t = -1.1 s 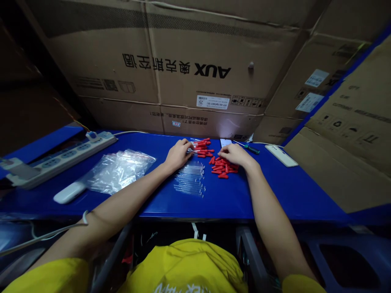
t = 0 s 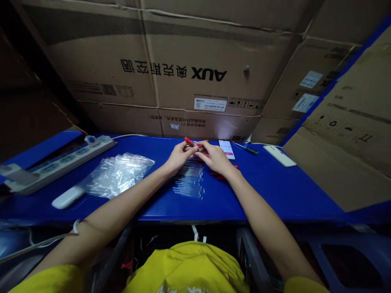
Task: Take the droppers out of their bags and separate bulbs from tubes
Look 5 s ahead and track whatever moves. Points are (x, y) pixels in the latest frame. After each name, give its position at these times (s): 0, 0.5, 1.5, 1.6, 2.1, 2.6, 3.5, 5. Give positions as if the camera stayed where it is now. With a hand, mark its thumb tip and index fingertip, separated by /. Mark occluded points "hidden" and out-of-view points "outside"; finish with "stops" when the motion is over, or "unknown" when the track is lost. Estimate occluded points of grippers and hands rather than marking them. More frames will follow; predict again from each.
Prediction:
left hand: (198, 147)/(196, 147) (195, 153)/(192, 155) (197, 157)/(183, 163) (191, 153)/(178, 160) (185, 142)/(184, 144) (187, 147)/(189, 143) (198, 154)/(192, 160) (189, 153)/(190, 154)
right hand: (197, 152)/(195, 146) (198, 154)/(196, 152) (194, 157)/(197, 158) (199, 155)/(201, 156) (208, 144)/(205, 144) (192, 163)/(192, 162) (196, 158)/(193, 152) (214, 146)/(215, 148)

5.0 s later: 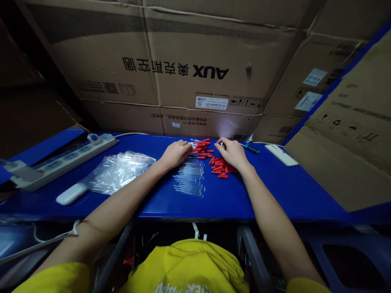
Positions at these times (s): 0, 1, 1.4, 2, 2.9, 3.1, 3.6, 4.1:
left hand: (191, 151)/(191, 152) (196, 152)/(193, 155) (194, 153)/(188, 159) (158, 125)/(158, 131) (191, 149)/(192, 147) (193, 151)/(192, 149) (198, 153)/(199, 154) (193, 156)/(193, 156)
right hand: (216, 144)/(216, 146) (199, 154)/(198, 155) (199, 154)/(200, 157) (227, 137)/(224, 135) (195, 162)/(195, 163) (196, 159)/(197, 157) (213, 148)/(210, 145) (230, 157)/(237, 161)

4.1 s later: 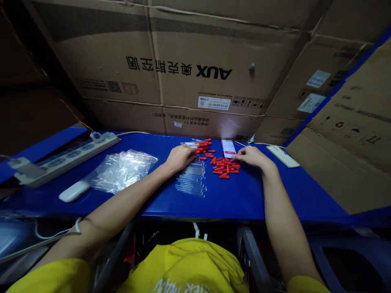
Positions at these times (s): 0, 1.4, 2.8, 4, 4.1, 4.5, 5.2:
glass dropper with red bulb: hidden (204, 150) (198, 151) (192, 148) (194, 149) (196, 150) (197, 151)
left hand: (195, 156)/(195, 156) (199, 149)/(203, 149) (197, 155)/(193, 159) (191, 150)/(194, 150) (192, 151)/(195, 150) (196, 153)/(198, 145) (195, 151)/(195, 151)
right hand: (232, 157)/(238, 161) (203, 152)/(204, 151) (203, 158)/(201, 158) (196, 162)/(196, 162) (195, 164)/(195, 163) (197, 159)/(198, 157) (217, 151)/(217, 148)

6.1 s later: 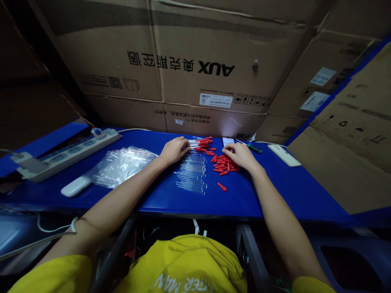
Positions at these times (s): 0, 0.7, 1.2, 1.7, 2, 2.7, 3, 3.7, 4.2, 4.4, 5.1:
red rubber bulb: (225, 151) (207, 150) (204, 149) (202, 151) (202, 151) hidden hidden hidden (199, 144) (200, 143) hidden
clear glass dropper tube: (188, 147) (198, 150) hidden hidden hidden hidden hidden hidden hidden hidden hidden
left hand: (190, 148)/(189, 149) (205, 152)/(205, 152) (202, 151)/(199, 151) (199, 153)/(195, 157) (198, 152)/(193, 158) (185, 139)/(182, 147) (184, 134)/(178, 142) (196, 145)/(189, 153) (197, 141)/(189, 150) (198, 141)/(190, 150) (194, 136)/(187, 145)
right hand: (224, 151)/(223, 153) (208, 148)/(206, 148) (202, 152)/(203, 153) (200, 156)/(202, 157) (201, 155)/(203, 158) (211, 151)/(211, 154) (218, 143)/(219, 141) (196, 149)/(200, 150) (200, 147)/(203, 148) (202, 148)/(203, 149) (210, 140)/(211, 132)

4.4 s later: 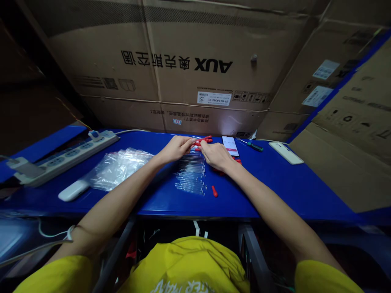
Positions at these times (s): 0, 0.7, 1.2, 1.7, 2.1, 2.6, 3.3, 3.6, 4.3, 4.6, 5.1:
red rubber bulb: (199, 143) hidden hidden hidden hidden hidden (204, 145) (201, 145) (172, 127) (202, 151) (204, 155)
clear glass dropper tube: hidden hidden hidden hidden hidden hidden (196, 147) (186, 142) (166, 131) (179, 140) (199, 154)
left hand: (196, 140)/(189, 151) (192, 136)/(185, 146) (196, 150)/(197, 150) (196, 154)/(192, 156) (196, 155)/(191, 159) (191, 144)/(192, 144) (200, 148)/(204, 150) (199, 153)/(200, 151) (176, 134)/(173, 138) (201, 154)/(197, 152) (203, 158)/(199, 158)
right hand: (201, 148)/(203, 149) (209, 140)/(210, 132) (200, 149)/(202, 148) (200, 155)/(201, 155) (198, 155)/(202, 156) (215, 138)/(214, 138) (197, 148)/(200, 144) (200, 150)/(201, 149) (225, 135)/(226, 144) (198, 152)/(201, 152) (203, 156)/(210, 162)

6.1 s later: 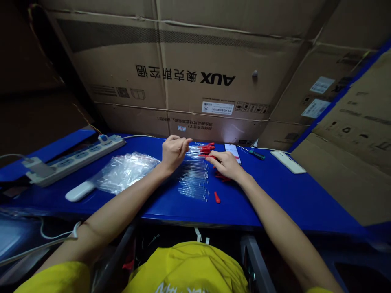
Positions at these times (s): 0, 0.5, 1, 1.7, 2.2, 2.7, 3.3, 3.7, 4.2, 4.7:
clear glass dropper tube: (202, 150) (200, 153) (201, 155) (203, 157) hidden hidden hidden hidden hidden (202, 161)
left hand: (189, 140)/(187, 150) (201, 153)/(206, 147) (201, 159)/(206, 155) (208, 159)/(209, 164) (203, 162)/(205, 163) (205, 162)/(204, 166) (200, 152)/(196, 160) (207, 157)/(200, 166) (208, 160)/(200, 167) (209, 162)/(201, 168)
right hand: (207, 158)/(209, 163) (210, 155)/(208, 155) (208, 154)/(213, 159) (212, 153)/(212, 164) (207, 158)/(206, 156) (208, 159)/(207, 159) (221, 150)/(216, 142) (206, 160)/(204, 158) (208, 162)/(206, 163) (210, 161)/(207, 163)

